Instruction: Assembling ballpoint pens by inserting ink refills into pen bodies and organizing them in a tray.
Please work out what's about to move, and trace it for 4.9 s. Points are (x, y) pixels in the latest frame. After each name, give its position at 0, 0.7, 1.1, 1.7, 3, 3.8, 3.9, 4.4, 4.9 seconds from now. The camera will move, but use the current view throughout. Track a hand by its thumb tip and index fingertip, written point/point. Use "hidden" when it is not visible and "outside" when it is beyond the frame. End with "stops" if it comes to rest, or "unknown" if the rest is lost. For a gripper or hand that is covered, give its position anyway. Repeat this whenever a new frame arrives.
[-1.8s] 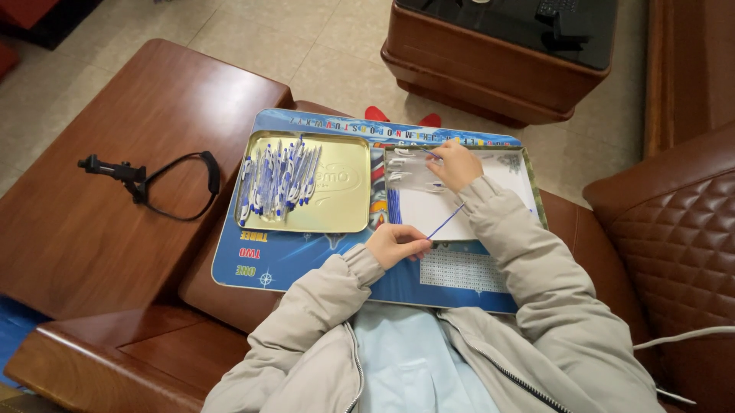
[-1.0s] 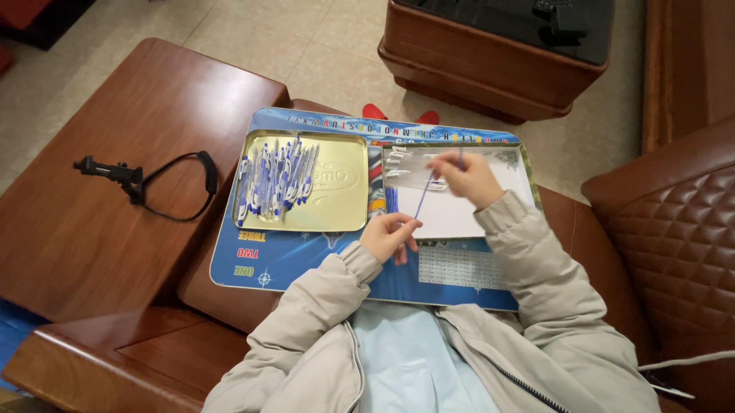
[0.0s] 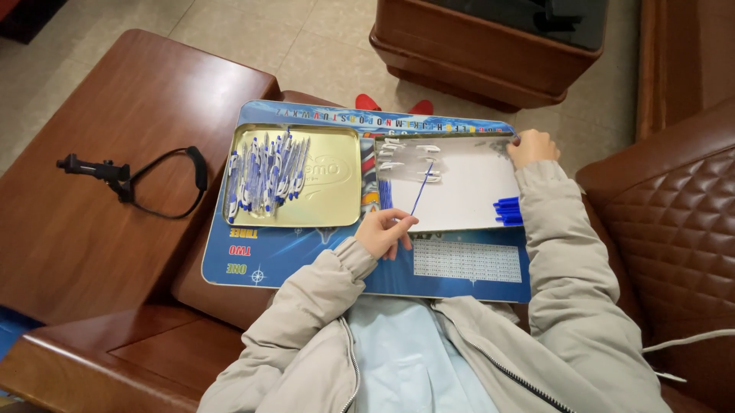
thin blue poking rod: (483, 144) (442, 152) (403, 175) (400, 187) (410, 186) (422, 222) (422, 221) (418, 220) (433, 185)
clear pen barrel with white clip: hidden hidden hidden hidden (309, 168) (381, 193) (379, 193) (378, 191) (390, 215)
blue pen plunger: hidden hidden hidden hidden hidden (354, 178) (349, 177) (348, 176) (370, 193)
left hand: (411, 218)/(415, 223) (408, 216)/(409, 235) (382, 192)/(387, 224) (293, 177)/(282, 186) (307, 185)/(295, 186) (366, 182)/(366, 174) (365, 179)/(362, 169) (368, 183)/(358, 168) (388, 202)/(384, 186)
right hand: (513, 149)/(514, 146) (427, 158)/(417, 165) (393, 183)/(397, 200) (395, 193)/(395, 206) (404, 191)/(397, 200) (390, 211)/(382, 201) (391, 210)/(380, 203) (387, 206)/(380, 200) (408, 188)/(393, 198)

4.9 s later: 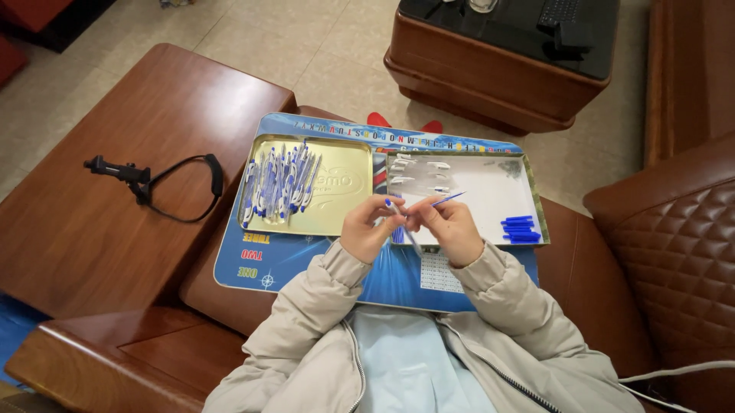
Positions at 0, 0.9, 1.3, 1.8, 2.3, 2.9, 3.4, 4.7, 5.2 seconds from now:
thin blue poking rod: (447, 200) (455, 204) (493, 192) (525, 186) (522, 198) (508, 193) (466, 229) hidden hidden
clear pen barrel with white clip: (404, 227) (411, 227) (417, 245) (417, 245) (418, 244) (415, 237) (428, 218) (421, 162) (412, 160)
blue pen plunger: (388, 203) (428, 208) (446, 211) (522, 216) (517, 221) (519, 218) (519, 218) hidden hidden
left hand: (403, 215)/(400, 199) (423, 233)/(414, 219) (428, 240)/(426, 226) (428, 239)/(428, 227) (428, 238)/(429, 228) (422, 228)/(425, 220) (400, 209)/(403, 200) (428, 244)/(432, 240) (429, 244)/(432, 240)
right hand: (422, 202)/(408, 211) (414, 211)/(412, 205) (452, 196)/(447, 193) (516, 205)/(519, 200) (514, 222)/(520, 220) (498, 203)/(499, 201) (453, 244)/(439, 222) (433, 162)/(426, 153) (412, 177)/(413, 168)

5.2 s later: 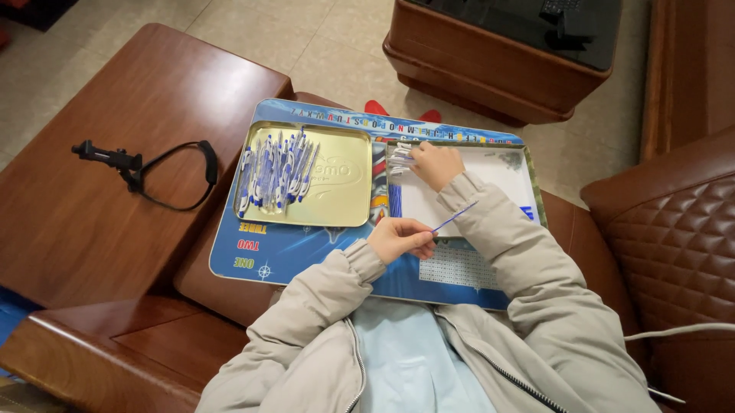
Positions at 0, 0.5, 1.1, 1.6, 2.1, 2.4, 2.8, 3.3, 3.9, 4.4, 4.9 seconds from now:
thin blue poking rod: hidden (451, 157) (518, 135) (491, 144) (457, 154) (431, 162) (417, 189) (412, 202) (411, 207) stops
blue ink refill: (454, 217) (423, 192) (448, 209) (449, 213) (431, 201) (421, 188) (413, 216) (404, 209) hidden hidden hidden
left hand: (431, 237)/(434, 232) (418, 218)/(421, 213) (428, 236)/(429, 233) (430, 242)/(433, 238) (428, 231)/(429, 230) (397, 199)/(401, 211) (403, 207)/(403, 222) (357, 181)/(351, 185) (328, 185)/(320, 184) (314, 186)/(309, 179) (317, 189)/(303, 182)
right hand: (414, 168)/(414, 158) (430, 165)/(425, 161) (516, 155)/(516, 146) (502, 165)/(491, 155) (454, 180)/(443, 182) (417, 174)/(420, 188) (405, 200)/(413, 214) (406, 205)/(406, 206) (404, 210)/(405, 212) (409, 205)/(409, 207) (404, 210)/(402, 211)

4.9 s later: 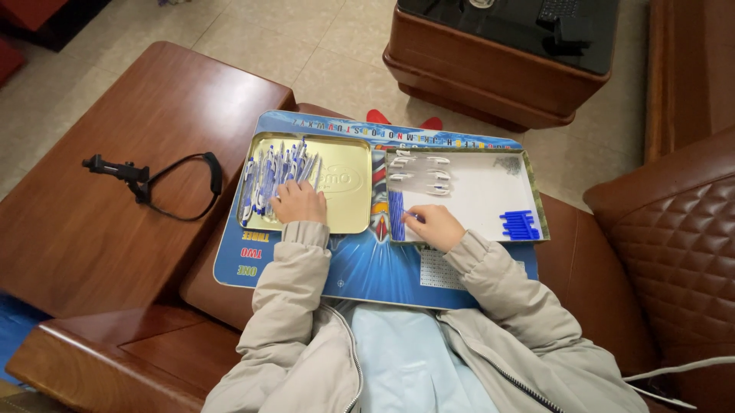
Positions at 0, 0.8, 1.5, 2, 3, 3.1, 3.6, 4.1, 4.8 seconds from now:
thin blue poking rod: (412, 215) (421, 214) (433, 223) (433, 215) (455, 189) (468, 178) (459, 197) (509, 190) (519, 203)
clear pen barrel with white clip: (317, 177) (378, 197) (390, 199) (395, 200) (408, 222) (407, 225) (411, 233) (419, 245) (419, 244)
blue pen plunger: hidden (348, 184) (364, 186) (368, 190) (396, 199) (397, 197) (425, 203) (498, 201) (519, 215)
left hand: (319, 197)/(305, 191) (372, 190)/(378, 183) (385, 191)/(386, 184) (388, 195)/(388, 188) (412, 218)/(407, 206) (413, 217)/(408, 205) (423, 230)/(419, 217) (430, 237)/(430, 227) (429, 236)/(431, 227)
right hand: (405, 216)/(402, 217) (407, 209)/(402, 203) (409, 209)/(397, 205) (411, 205)/(402, 207) (435, 186)/(415, 203) (451, 175)/(429, 198) (428, 199)/(421, 193) (489, 192)/(487, 179) (518, 221)/(515, 215)

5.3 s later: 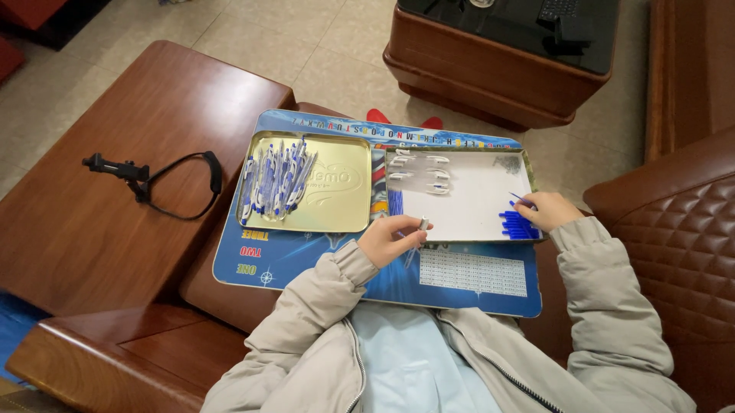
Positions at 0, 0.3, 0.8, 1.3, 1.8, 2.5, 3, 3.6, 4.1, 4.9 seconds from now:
thin blue poking rod: (519, 197) (518, 197) (518, 201) (518, 198) (514, 182) (505, 144) (423, 164) (478, 151) (523, 139) (471, 162)
clear pen barrel with white clip: (416, 241) (416, 242) (415, 242) (414, 239) (418, 220) (476, 143) (415, 164) (409, 161) hidden hidden
blue ink refill: hidden hidden hidden hidden hidden (435, 203) (442, 211) (417, 189) (423, 211) (405, 199)
left hand: (425, 235)/(429, 227) (426, 235)/(429, 227) (425, 235)/(428, 227) (423, 231)/(425, 226) (403, 210)/(403, 193) (419, 228)/(425, 223) (423, 235)/(429, 231) (414, 221)/(416, 214) (423, 226)/(423, 206) (429, 222)/(409, 218)
right hand: (516, 210)/(517, 209) (518, 213)/(514, 207) (523, 213)/(516, 211) (513, 206)/(516, 207) (437, 252)/(422, 213) (474, 153)/(474, 145) (423, 175)/(423, 165) (437, 148)/(425, 150) (507, 156)/(515, 155) (487, 160)/(484, 159)

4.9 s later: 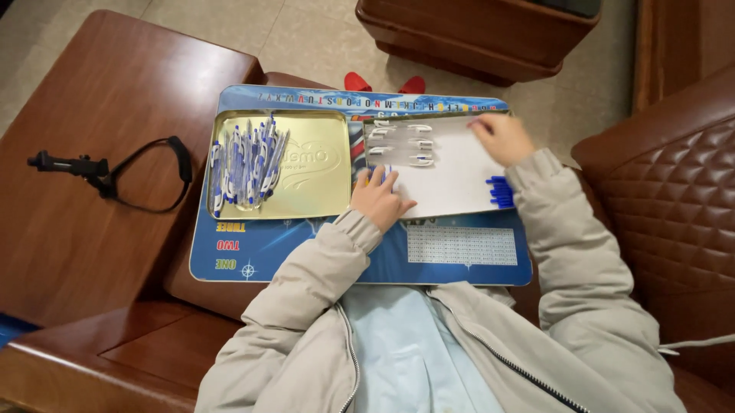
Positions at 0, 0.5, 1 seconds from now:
thin blue poking rod: (457, 130) (420, 151) (414, 152)
left hand: (415, 199)/(395, 196) (348, 188)/(339, 178) (269, 181)/(257, 179)
right hand: (474, 126)/(470, 124) (423, 158)/(415, 156) (420, 160)/(410, 157)

